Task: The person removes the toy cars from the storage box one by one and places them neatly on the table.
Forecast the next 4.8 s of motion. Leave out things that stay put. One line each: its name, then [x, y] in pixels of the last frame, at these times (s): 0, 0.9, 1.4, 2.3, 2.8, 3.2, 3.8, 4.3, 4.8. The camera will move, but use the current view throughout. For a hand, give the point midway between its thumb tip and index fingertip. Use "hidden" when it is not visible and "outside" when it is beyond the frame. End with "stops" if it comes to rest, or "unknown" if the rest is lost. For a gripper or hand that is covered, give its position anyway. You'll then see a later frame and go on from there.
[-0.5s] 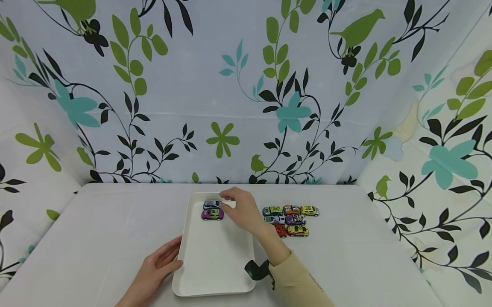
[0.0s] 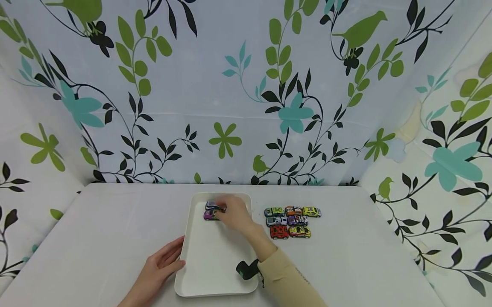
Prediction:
purple and green toy car: [214, 215] [215, 217] [215, 218] [223, 210] [236, 208] [246, 210] [258, 211] [270, 213] [282, 214]
right hand: [213, 208] [216, 216] [215, 217] [222, 210] [235, 207] [244, 209] [255, 211] [268, 212] [281, 213]

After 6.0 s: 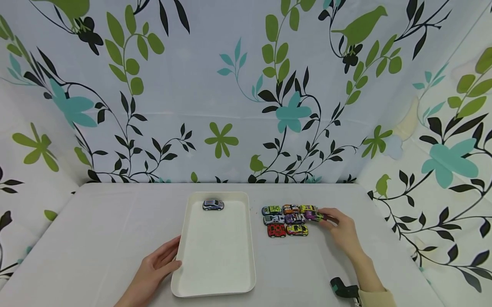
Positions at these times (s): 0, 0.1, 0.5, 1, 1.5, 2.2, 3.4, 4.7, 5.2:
right hand: [315, 215] [316, 216] [316, 219] [316, 218] [314, 218] [303, 211] [235, 198] [212, 202] [213, 207]

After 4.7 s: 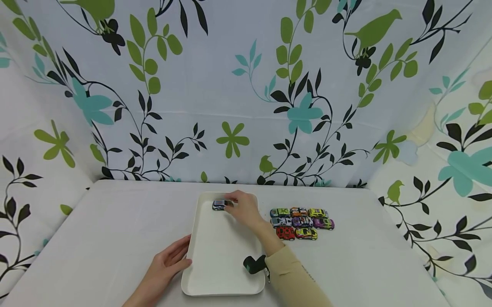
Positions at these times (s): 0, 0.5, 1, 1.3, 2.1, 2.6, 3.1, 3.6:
silver and blue toy car: [222, 205] [223, 206] [224, 211] [226, 209] [251, 212] [281, 219] [311, 224] [327, 231]
right hand: [222, 201] [222, 206] [224, 210] [225, 208] [250, 212] [280, 218] [309, 225] [326, 230]

